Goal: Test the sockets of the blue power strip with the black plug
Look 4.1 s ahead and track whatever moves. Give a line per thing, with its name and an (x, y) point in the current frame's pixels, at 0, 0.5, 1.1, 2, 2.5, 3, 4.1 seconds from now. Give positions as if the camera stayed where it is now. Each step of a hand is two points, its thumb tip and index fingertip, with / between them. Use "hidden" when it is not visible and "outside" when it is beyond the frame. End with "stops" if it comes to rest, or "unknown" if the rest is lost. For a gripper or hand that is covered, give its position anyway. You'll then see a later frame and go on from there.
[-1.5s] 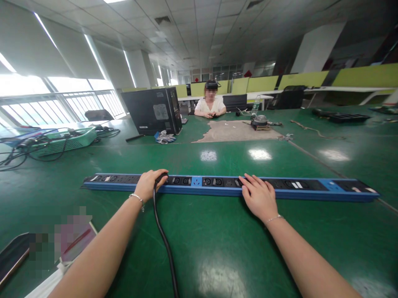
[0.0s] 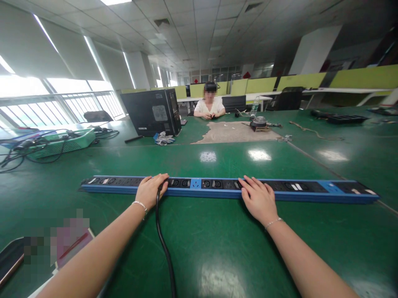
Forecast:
black plug with cable: (162, 185) (162, 184) (163, 183) (162, 184) (162, 183) (161, 183) (194, 181)
left hand: (167, 183)/(169, 177) (168, 183)/(169, 177) (168, 183)/(168, 177) (169, 184)/(167, 178) (168, 184)/(166, 178) (165, 185)/(166, 178) (198, 183)/(197, 178)

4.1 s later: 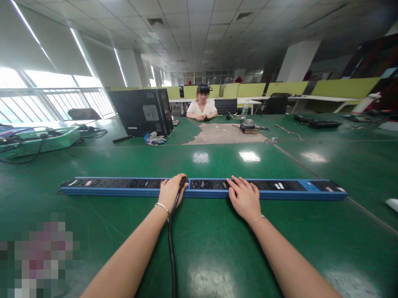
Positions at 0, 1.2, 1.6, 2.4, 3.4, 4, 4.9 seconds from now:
black plug with cable: (183, 181) (182, 189) (181, 187) (183, 185) (186, 184) (186, 184) (223, 180)
left hand: (187, 183)/(187, 178) (179, 190)/(185, 178) (180, 185)/(182, 179) (180, 184)/(181, 179) (181, 184)/(181, 179) (181, 185)/(181, 178) (192, 193)/(182, 177)
right hand: (231, 188)/(227, 180) (182, 191)/(177, 180) (180, 184)/(177, 179) (181, 184)/(180, 176) (182, 183)/(184, 178) (184, 182)/(185, 177) (217, 179)/(217, 176)

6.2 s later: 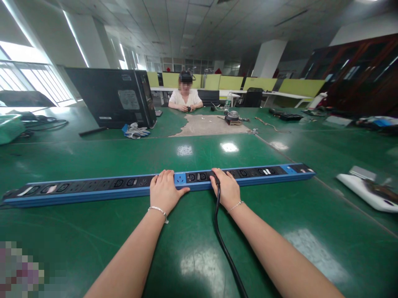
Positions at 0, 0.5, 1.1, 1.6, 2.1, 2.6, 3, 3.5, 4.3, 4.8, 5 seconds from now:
black plug with cable: (215, 176) (215, 175) (215, 175) (216, 175) (231, 158) (261, 169) (259, 170) (259, 172) (258, 172) (289, 159) (295, 163)
right hand: (212, 177)/(210, 170) (211, 175)/(211, 170) (211, 175)/(213, 168) (211, 173)/(211, 169) (231, 160)/(226, 153) (261, 166)/(255, 164) (253, 168)/(250, 166) (252, 171)/(252, 165) (252, 170)/(251, 165) (294, 162)/(282, 156) (297, 162)/(289, 160)

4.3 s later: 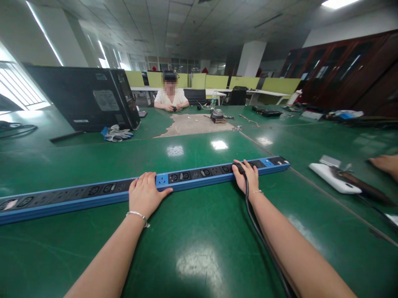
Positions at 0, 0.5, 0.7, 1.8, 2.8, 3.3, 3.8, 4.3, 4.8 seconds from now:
black plug with cable: (239, 167) (265, 153) (271, 157) hidden (265, 161) (267, 157) (240, 164) (239, 168) (239, 168)
right hand: (234, 166)/(233, 161) (269, 155)/(259, 151) (273, 156)/(266, 154) unknown

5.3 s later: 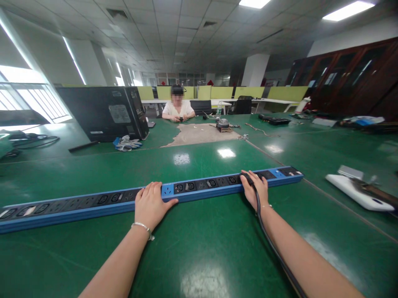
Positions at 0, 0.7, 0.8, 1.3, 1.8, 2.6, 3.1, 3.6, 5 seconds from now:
black plug with cable: (248, 178) (217, 180) (213, 179) (203, 180) (204, 184) (204, 185) (203, 184) (203, 184) (167, 189)
left hand: (175, 198)/(162, 183) (175, 198)/(163, 183) (175, 198)/(162, 183) (175, 198)/(163, 183) (175, 199)/(163, 183) (200, 190)/(206, 177) (200, 186)/(207, 180) (203, 186)/(207, 179) (171, 191)/(171, 183)
right hand: (242, 176)/(240, 173) (217, 178)/(214, 176) (212, 178)/(210, 176) (199, 178)/(199, 178) (200, 182)/(202, 177) (210, 194)/(204, 180) stops

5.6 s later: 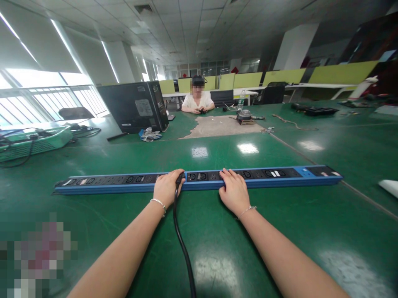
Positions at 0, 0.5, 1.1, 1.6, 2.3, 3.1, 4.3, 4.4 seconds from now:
black plug with cable: (180, 177) (181, 177) (180, 177) (165, 171) (145, 177) stops
left hand: (184, 179)/(184, 172) (184, 179)/(184, 171) (185, 179)/(185, 172) (170, 171)/(168, 164) (150, 178)/(150, 171) (152, 180)/(152, 173) (147, 181)/(153, 172) (143, 179)/(150, 171)

